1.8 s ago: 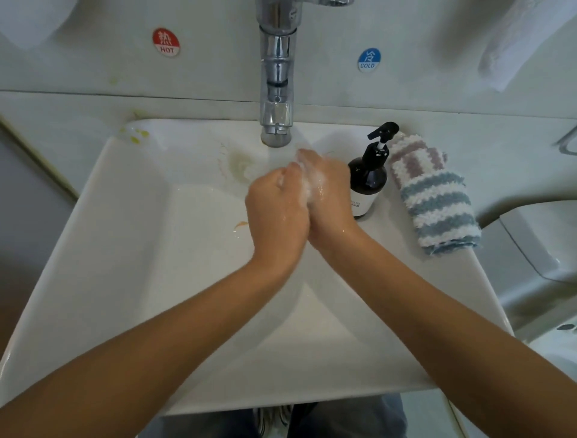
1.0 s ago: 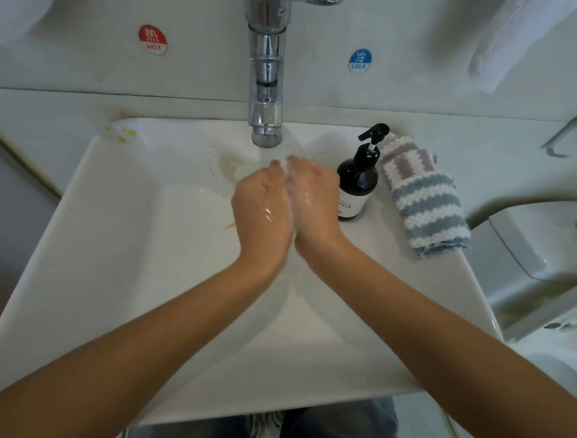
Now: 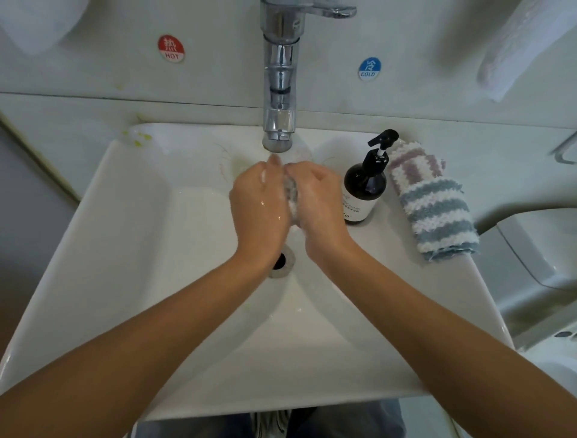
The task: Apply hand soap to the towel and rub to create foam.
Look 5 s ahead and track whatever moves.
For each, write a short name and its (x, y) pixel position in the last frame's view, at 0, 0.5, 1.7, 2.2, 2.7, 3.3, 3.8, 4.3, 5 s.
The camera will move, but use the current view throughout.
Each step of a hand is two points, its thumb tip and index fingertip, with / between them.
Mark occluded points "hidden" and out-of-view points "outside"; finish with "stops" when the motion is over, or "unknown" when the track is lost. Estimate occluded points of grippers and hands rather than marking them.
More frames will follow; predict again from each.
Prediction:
blue and white striped towel: (291, 191) (303, 185) (272, 191) (283, 187) (316, 179) (307, 187) (297, 203) (288, 202) (283, 186)
left hand: (272, 154)/(284, 193) (287, 155)/(298, 196) (255, 191)/(240, 187) (273, 189)/(267, 186) (304, 161)/(307, 202) (293, 168)/(294, 206) (279, 154)/(282, 190) (265, 162)/(274, 195) (276, 181)/(260, 181)
right hand: (283, 174)/(281, 190) (294, 174)/(290, 185) (281, 171)/(308, 185) (302, 174)/(313, 174) (319, 149)/(323, 180) (292, 179)/(300, 200) (300, 177)/(299, 198) (288, 178)/(282, 204) (318, 188)/(320, 176)

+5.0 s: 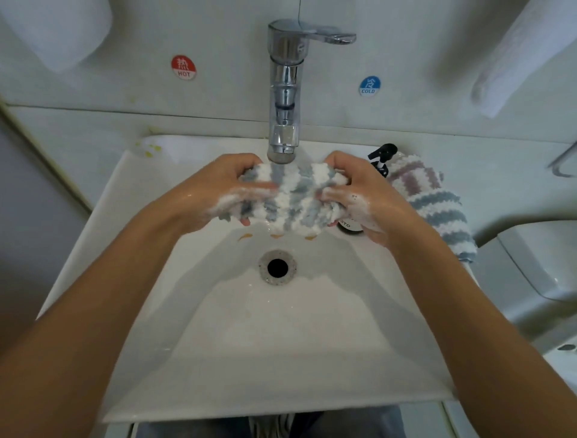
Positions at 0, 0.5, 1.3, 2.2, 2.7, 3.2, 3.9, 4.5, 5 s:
blue and white striped towel: (287, 196) (280, 209) (281, 211) (288, 195) (285, 180) (293, 205) (278, 202) (304, 203) (282, 206)
left hand: (280, 191)/(265, 191) (238, 194)/(252, 200) (260, 200)/(259, 195) (271, 174)/(272, 176) (252, 169)/(254, 167) (278, 163)/(277, 201) (267, 164)/(265, 188) (293, 174)/(293, 210) unknown
right hand: (320, 198)/(322, 187) (320, 219)/(298, 219) (304, 212)/(324, 218) (276, 222)/(282, 216) (287, 183)/(294, 175) (298, 181)/(301, 214) (291, 179)/(277, 209) (292, 177)/(289, 197) (293, 196)/(285, 203)

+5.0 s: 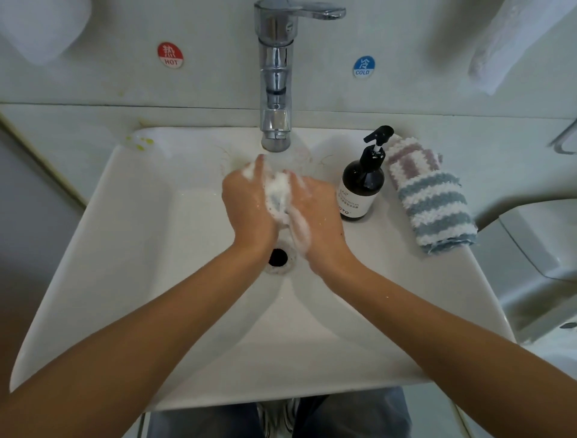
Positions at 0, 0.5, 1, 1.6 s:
blue and white striped towel: (278, 194) (295, 188) (297, 192) (290, 178)
right hand: (288, 184)/(280, 192) (291, 167)/(289, 188) (288, 153)/(314, 180) (281, 177)/(301, 180)

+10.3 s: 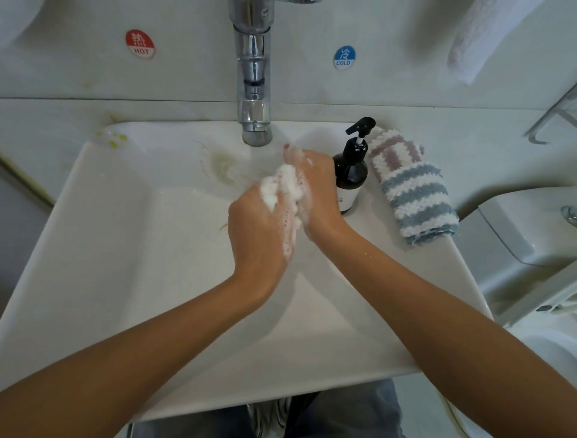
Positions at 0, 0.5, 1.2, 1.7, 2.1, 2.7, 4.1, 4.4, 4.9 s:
blue and white striped towel: (290, 183) (302, 181) (247, 171) (263, 164) (259, 185) (257, 181) (277, 164) (261, 172) (263, 171)
left hand: (281, 169)/(287, 204) (299, 174)/(305, 213) (200, 141)/(210, 178) (227, 137)/(230, 177) (235, 141)/(252, 175) (242, 152)/(254, 180) (274, 154)/(287, 168) (245, 154)/(261, 179) (251, 161)/(261, 175)
right hand: (286, 154)/(306, 174) (289, 151)/(315, 169) (268, 184)/(259, 157) (283, 136)/(300, 161) (255, 170)/(265, 192) (254, 166)/(252, 190) (263, 166)/(280, 166) (267, 169)/(265, 192) (265, 165)/(274, 185)

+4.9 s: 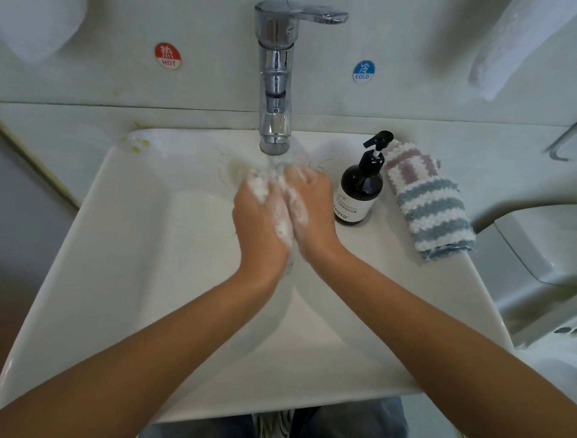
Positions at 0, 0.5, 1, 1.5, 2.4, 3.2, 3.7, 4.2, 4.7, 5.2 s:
blue and white striped towel: (280, 181) (279, 170) (274, 190) (284, 186) (292, 179) (285, 197) (298, 176) (278, 193) (268, 187) (293, 198)
left hand: (270, 171)/(279, 185) (275, 173)/(291, 189) (262, 152)/(271, 184) (272, 154)/(273, 191) (271, 160)/(275, 189) (267, 160)/(282, 183) (289, 180)/(300, 208) (246, 151)/(248, 172) (223, 128)/(217, 164) (275, 146)/(282, 183)
right hand: (282, 175)/(291, 195) (284, 169)/(296, 186) (271, 158)/(274, 192) (283, 166)/(292, 161) (301, 161)/(305, 154) (285, 181)/(284, 184) (295, 167)/(309, 185) (260, 158)/(273, 179) (282, 176)/(282, 173) (291, 157)/(287, 199)

